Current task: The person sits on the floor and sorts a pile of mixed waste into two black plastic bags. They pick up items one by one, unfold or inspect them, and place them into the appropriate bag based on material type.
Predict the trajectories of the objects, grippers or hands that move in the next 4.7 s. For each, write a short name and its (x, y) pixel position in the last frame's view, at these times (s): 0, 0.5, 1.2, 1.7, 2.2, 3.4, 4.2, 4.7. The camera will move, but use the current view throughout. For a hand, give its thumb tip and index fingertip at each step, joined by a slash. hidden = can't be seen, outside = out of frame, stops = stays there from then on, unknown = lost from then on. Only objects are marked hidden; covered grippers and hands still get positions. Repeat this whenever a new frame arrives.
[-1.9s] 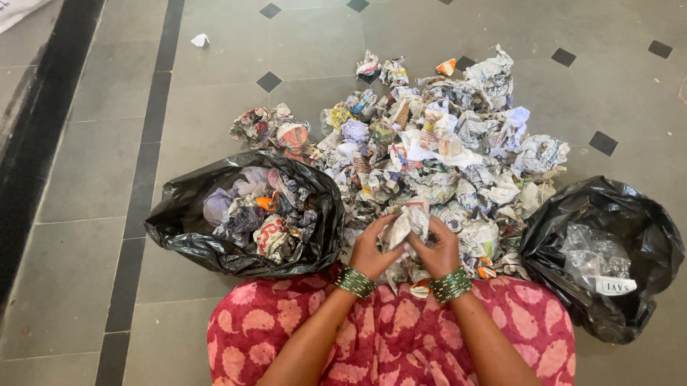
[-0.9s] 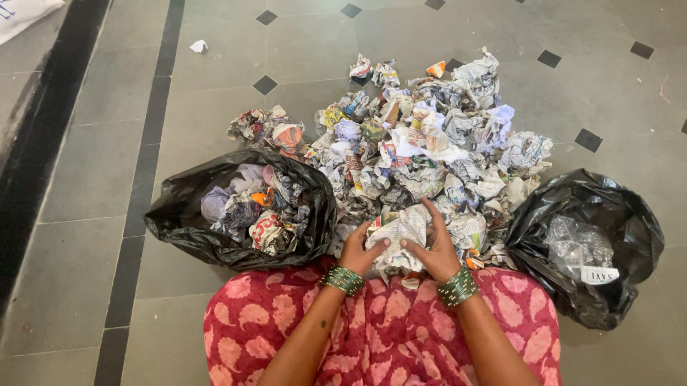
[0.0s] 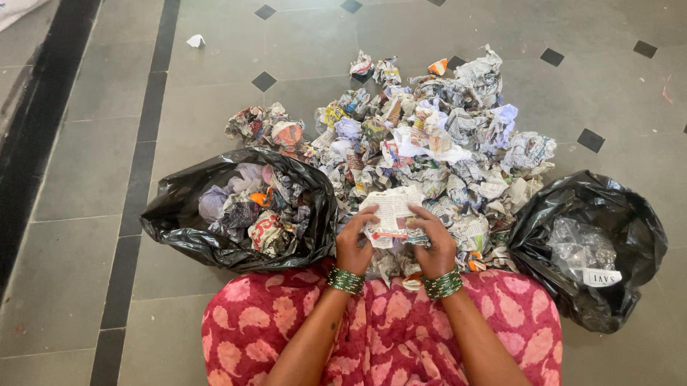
crumpled newspaper piece: (392, 217) (394, 211) (397, 233) (378, 246) (393, 239) hidden (278, 211) (278, 211)
left hand: (372, 233)/(375, 219) (378, 232)/(379, 221) (388, 231)/(389, 221) (372, 227)/(380, 215) (401, 239)/(389, 222) (327, 218)/(329, 192) (324, 204)/(329, 190) (386, 236)/(389, 224)
right hand: (419, 237)/(411, 222) (420, 237)/(414, 221) (401, 234)/(408, 222) (378, 256)/(374, 237) (394, 238)/(391, 218) (337, 207)/(329, 214) (346, 210)/(337, 197) (375, 275)/(377, 261)

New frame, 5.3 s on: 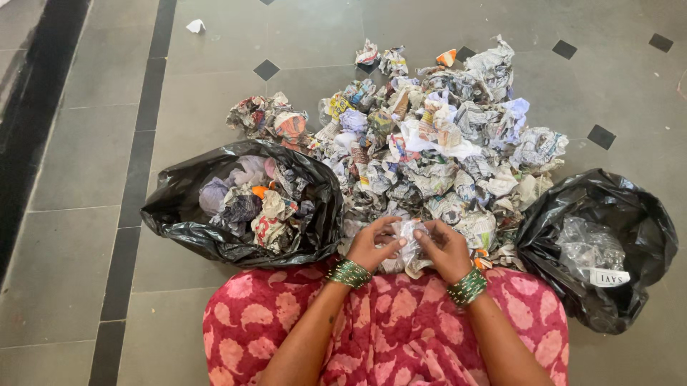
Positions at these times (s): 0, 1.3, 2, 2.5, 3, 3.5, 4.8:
small clear plastic wrapper: (406, 238) (381, 226) (398, 224) (398, 225) (398, 230) stops
left hand: (404, 242)/(399, 220) (366, 212)/(358, 207) (400, 234)/(391, 209) (390, 229)/(389, 216) (373, 215)/(398, 222) (382, 222)/(389, 215) (387, 228)/(392, 217)
right hand: (417, 236)/(418, 231) (404, 234)/(397, 229) (412, 229)/(421, 224) (410, 230)/(420, 216) (418, 230)/(417, 226) (404, 231)/(413, 213) (395, 237)/(396, 215)

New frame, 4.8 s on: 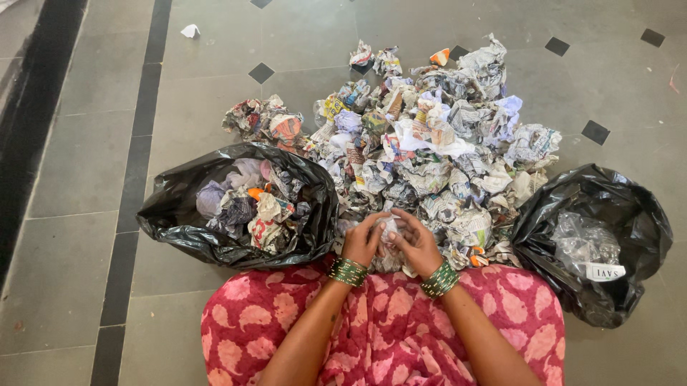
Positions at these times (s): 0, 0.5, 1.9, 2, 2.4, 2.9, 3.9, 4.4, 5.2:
small clear plastic wrapper: (389, 229) (393, 236) (595, 233) (598, 237) hidden hidden hidden hidden hidden
left hand: (382, 226)/(388, 216) (395, 235)/(395, 225) (576, 282)/(567, 248) (567, 276)/(563, 246) (493, 247)/(503, 238) (379, 244)/(375, 228) (372, 213)/(372, 207) (383, 222)/(379, 212) (359, 214)/(353, 202)
right hand: (391, 235)/(392, 214) (400, 234)/(400, 230) (611, 241)/(624, 229) (605, 242)/(632, 228) (541, 221)/(543, 206) (389, 229)/(382, 212) (420, 203)/(417, 197) (400, 216)/(406, 211) (443, 195)/(445, 190)

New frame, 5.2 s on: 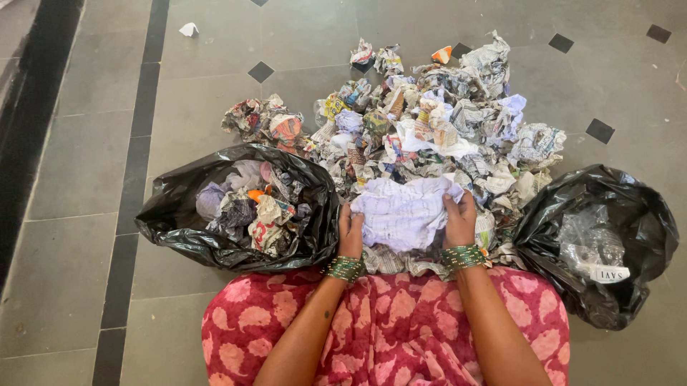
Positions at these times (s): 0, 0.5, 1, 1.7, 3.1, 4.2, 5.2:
lavender lined paper sheet: (405, 212) (415, 211) (415, 201) (433, 209) (410, 209) (382, 225) (382, 233)
left hand: (359, 215)/(353, 202) (352, 207)/(362, 214) (361, 206)/(360, 199) (352, 217)/(361, 216) (374, 211)/(368, 210) (369, 220)/(375, 203) (352, 209)/(383, 206)
right hand: (444, 196)/(447, 190) (468, 188)/(466, 185) (449, 212)/(455, 207) (484, 199)/(476, 199) (438, 206)/(438, 198) (388, 233)/(378, 223) (375, 233)/(379, 221)

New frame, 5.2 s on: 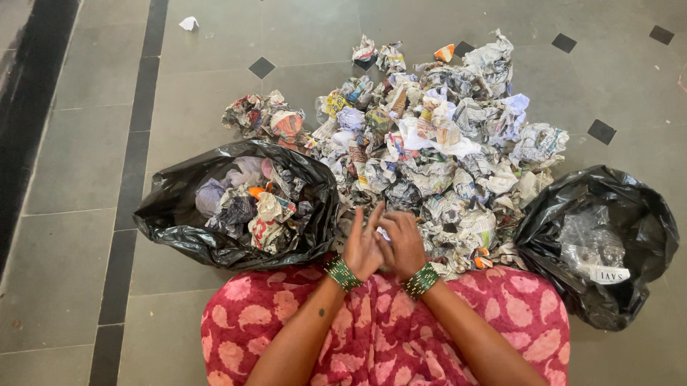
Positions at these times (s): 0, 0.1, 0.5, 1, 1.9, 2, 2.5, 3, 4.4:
lavender lined paper sheet: (383, 233) (392, 231) (394, 235) (384, 242) hidden hidden hidden (258, 197) hidden
left hand: (354, 208)/(384, 205) (371, 211)/(399, 211) (386, 221)/(395, 206) (381, 220)/(387, 208) (340, 202)/(353, 188) (312, 191)/(325, 178) (226, 191)/(217, 176) (241, 186)/(217, 175) (332, 197)/(336, 186)
right hand: (376, 232)/(381, 221) (385, 225)/(390, 225) (401, 221)/(398, 219) (390, 226)/(387, 215) (357, 225)/(354, 230) (347, 217)/(346, 228) (262, 207)/(255, 175) (275, 207)/(250, 174) (378, 234)/(380, 231)

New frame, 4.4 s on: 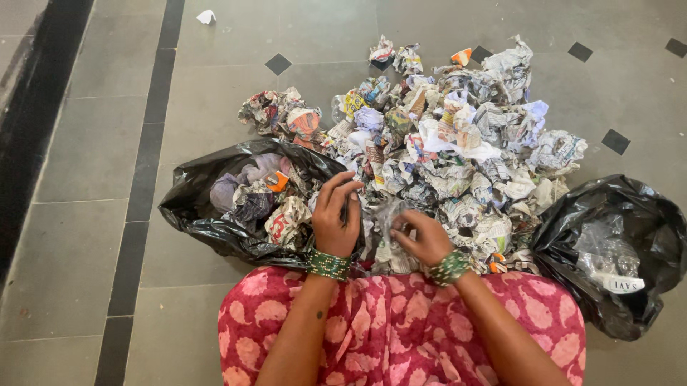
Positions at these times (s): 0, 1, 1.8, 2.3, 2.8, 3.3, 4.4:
clear plastic film piece: (386, 223) (414, 218) (430, 224) (422, 214) (425, 227) (429, 228) (406, 231)
left hand: (352, 195)/(357, 184) (413, 230)/(402, 214) (403, 223)/(405, 215) (411, 222)/(397, 209) (406, 219)/(405, 215) (413, 234)/(412, 219) (394, 217)/(395, 206)
right hand: (392, 233)/(394, 230) (432, 228)/(432, 218) (456, 226)/(456, 223) (453, 223)/(446, 217) (440, 228)/(446, 226) (443, 225)/(449, 220) (418, 259)/(412, 217)

